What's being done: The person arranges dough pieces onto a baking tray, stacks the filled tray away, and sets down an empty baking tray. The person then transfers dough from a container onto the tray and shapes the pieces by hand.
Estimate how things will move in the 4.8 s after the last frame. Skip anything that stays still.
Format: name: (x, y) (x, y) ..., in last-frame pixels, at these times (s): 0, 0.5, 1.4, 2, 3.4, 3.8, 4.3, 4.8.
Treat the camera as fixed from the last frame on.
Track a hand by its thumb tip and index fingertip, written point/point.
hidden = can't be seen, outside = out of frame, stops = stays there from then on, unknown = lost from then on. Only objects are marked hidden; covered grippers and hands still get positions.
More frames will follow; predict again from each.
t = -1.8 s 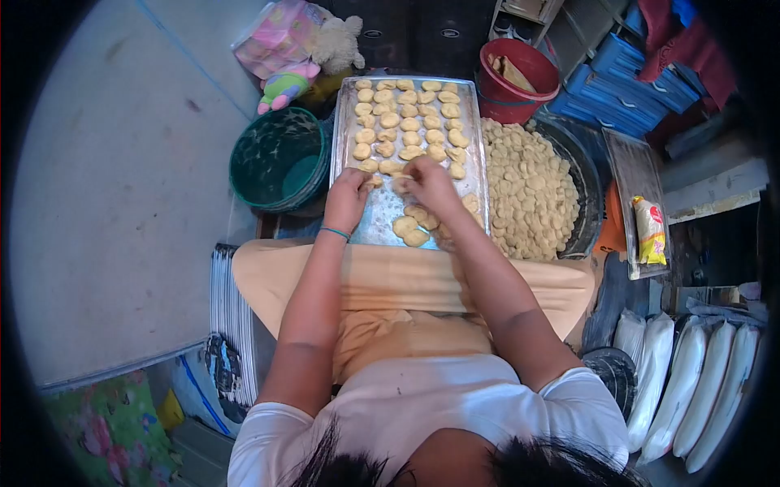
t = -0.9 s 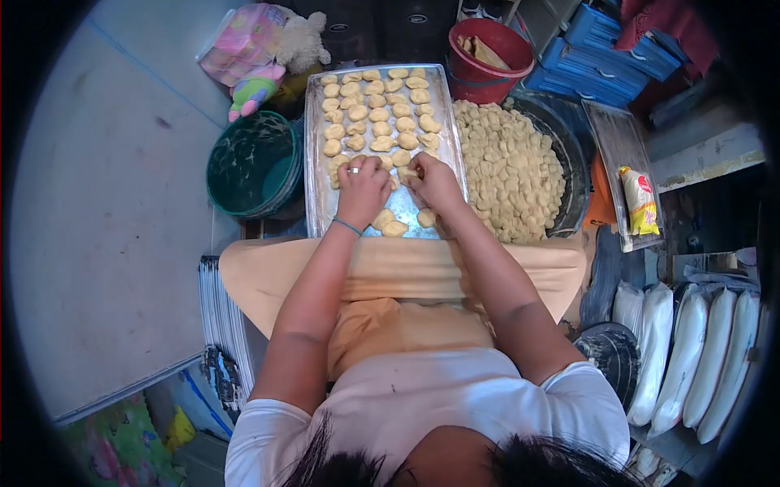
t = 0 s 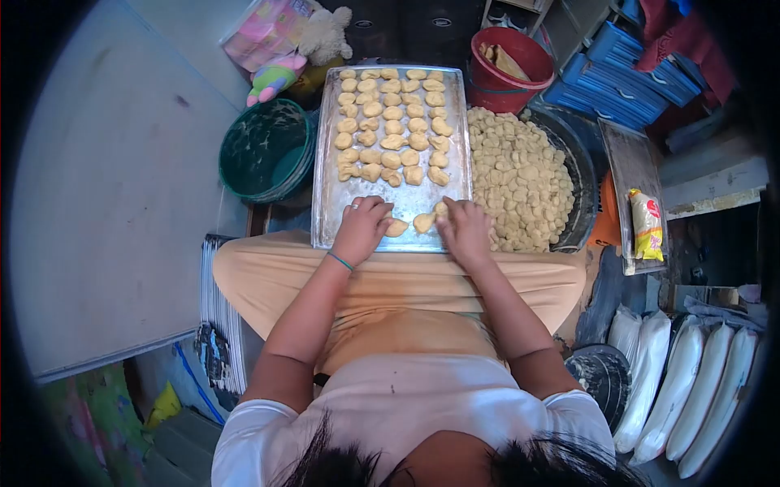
left hand: (390, 224)/(391, 211) (357, 211)/(358, 194) (410, 211)/(412, 193) (402, 169)/(406, 157) (353, 198)/(344, 180) (372, 202)/(379, 192) (390, 176)/(374, 152) (440, 234)/(435, 200)
right hand: (437, 226)/(447, 201) (386, 216)/(387, 201) (424, 200)/(431, 190) (447, 206)/(448, 194) (443, 199)/(446, 196) (397, 207)/(392, 187) (404, 219)/(406, 187) (489, 249)/(510, 229)

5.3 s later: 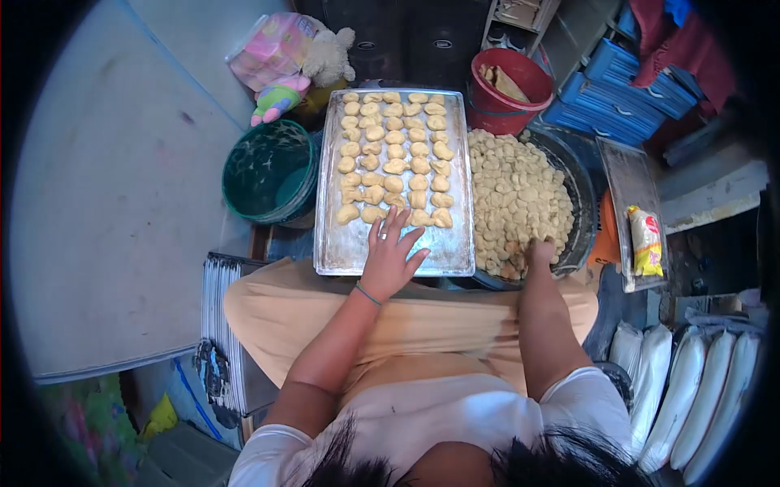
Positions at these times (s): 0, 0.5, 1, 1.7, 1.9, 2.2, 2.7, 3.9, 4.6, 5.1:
small handful of dough pieces: hidden (521, 211) (379, 247) (374, 261) (367, 257) (369, 250) (357, 251) (370, 284) (376, 278) (406, 296)
left hand: (426, 253)/(421, 231) (426, 226)/(437, 212) (370, 233)/(395, 226) (354, 245)/(368, 239) (346, 242)/(360, 235) (347, 235)/(362, 227) (335, 235)/(351, 223) (358, 263)/(369, 248) (367, 258)/(380, 246) (409, 272)/(413, 255)
right hand: (531, 240)/(538, 237) (519, 219)/(524, 194) (375, 265)/(384, 235) (445, 194)/(446, 175) (436, 177)/(441, 162) (438, 140)/(443, 127) (363, 243)/(358, 223) (384, 250)/(381, 243) (391, 260)/(392, 244) (407, 290)/(405, 274)

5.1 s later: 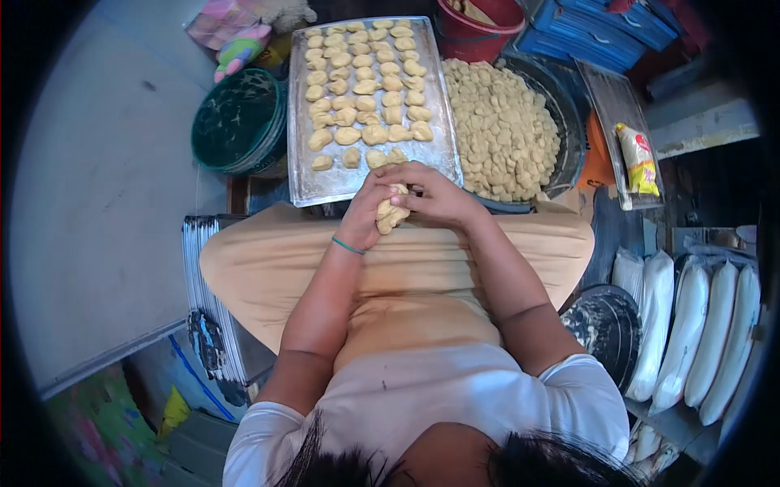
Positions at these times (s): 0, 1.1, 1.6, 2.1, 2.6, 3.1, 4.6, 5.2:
left hand: (392, 185)/(394, 169) (413, 181)/(422, 161) (402, 218)/(406, 218) (394, 217)/(389, 210) (506, 201)/(504, 191) (354, 170)/(345, 148) (352, 150)/(348, 134) (345, 146)/(342, 125)
right hand: (391, 201)/(387, 184) (444, 176)/(450, 169) (434, 223)/(439, 222) (406, 208)/(411, 196) (499, 197)/(498, 176) (380, 178)/(380, 150) (410, 146)/(418, 129) (360, 150)/(358, 119)

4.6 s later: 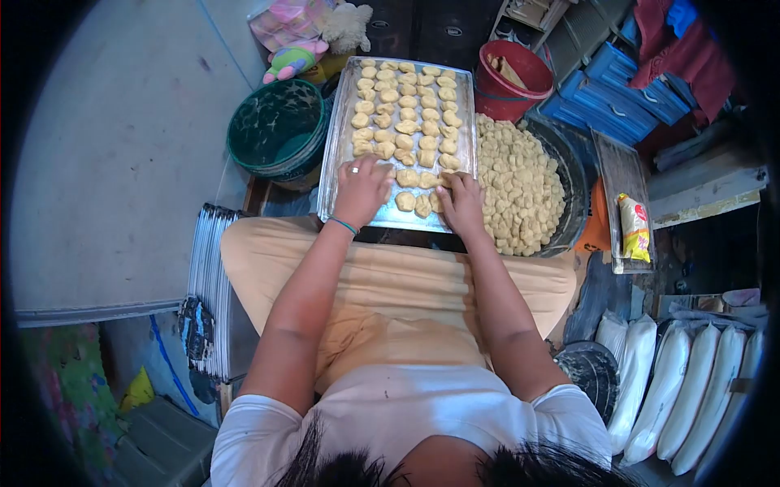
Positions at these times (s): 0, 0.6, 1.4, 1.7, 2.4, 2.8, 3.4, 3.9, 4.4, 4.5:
metal baking tray: hidden hidden hidden hidden hidden hidden hidden (211, 289) (235, 321) (236, 319)
left hand: (388, 182)/(387, 166) (381, 176)/(381, 156) (389, 138)/(385, 110) (376, 143)/(375, 118) (312, 115)/(313, 111) (317, 112)/(320, 113) (320, 116)/(321, 121) (254, 116)/(246, 107) (250, 277)/(239, 271) (254, 277)/(240, 270)
right hand: (438, 189)/(447, 175) (394, 183)/(397, 154) (396, 143)/(402, 116) (380, 146)/(384, 116) (353, 192)/(351, 167) (363, 151)/(363, 134) (363, 90)/(363, 79) (303, 147)/(300, 131) (245, 293)/(219, 282) (247, 292)/(222, 279)

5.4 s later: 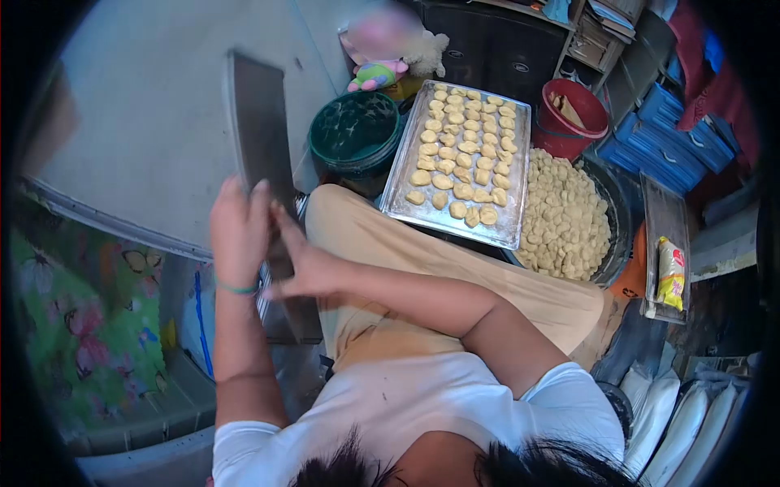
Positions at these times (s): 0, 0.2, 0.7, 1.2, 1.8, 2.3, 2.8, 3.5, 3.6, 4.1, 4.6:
metal baking tray: (268, 183) (373, 134) (465, 141) (458, 158) (453, 159) (468, 159) stops
left hand: (262, 185)/(256, 175) (372, 156)/(342, 95) (390, 146)/(387, 133) (396, 182)/(391, 166) (381, 181)/(382, 180) (393, 177)/(397, 174) (394, 179)/(396, 178) (394, 177)/(394, 176) (394, 177)/(394, 177) (395, 177)/(395, 174) (396, 168)/(396, 169)
right hand: (268, 293)/(281, 203) (354, 201)/(362, 163) (531, 144)/(531, 135) (510, 173)/(529, 160) (438, 135)/(458, 117) (444, 133)/(460, 114) (447, 132)/(460, 114) unknown

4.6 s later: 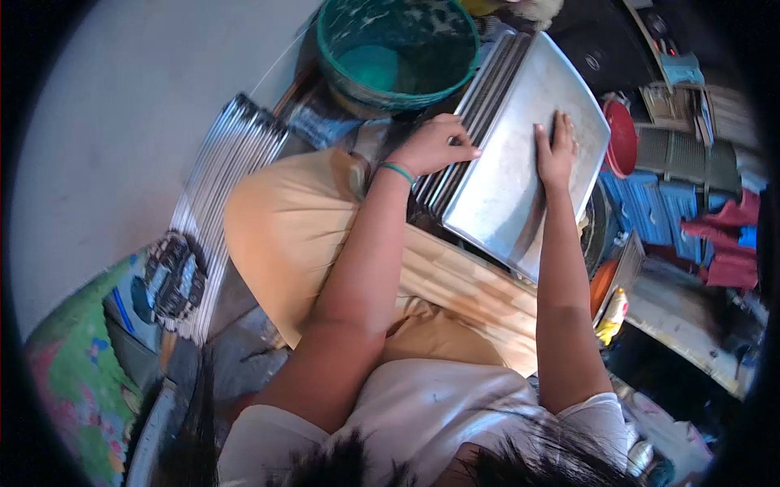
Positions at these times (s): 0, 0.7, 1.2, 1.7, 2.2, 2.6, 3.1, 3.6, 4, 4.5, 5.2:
large handful of dough pieces: hidden hidden hidden hidden hidden (545, 236) (562, 236) (632, 223) (555, 175) (541, 174) (551, 170)
left hand: (475, 157)/(467, 151) (596, 279)/(603, 264) (559, 207)/(558, 199) (561, 222)/(573, 200) (553, 236)/(550, 233) (541, 243)/(550, 218) (561, 238)/(569, 225) (626, 234)/(636, 210) (541, 183)/(558, 143) (530, 116)/(537, 109) (553, 94)/(563, 76)
right hand: (537, 127)/(560, 113) (552, 252)/(560, 261) (572, 228)/(580, 229) (561, 211)/(575, 207) (564, 264)/(567, 245) (547, 244)/(554, 228) (562, 244)/(573, 231) (623, 235)/(641, 212) (553, 198)/(571, 162) (559, 159)/(564, 130) (552, 95)/(557, 74)

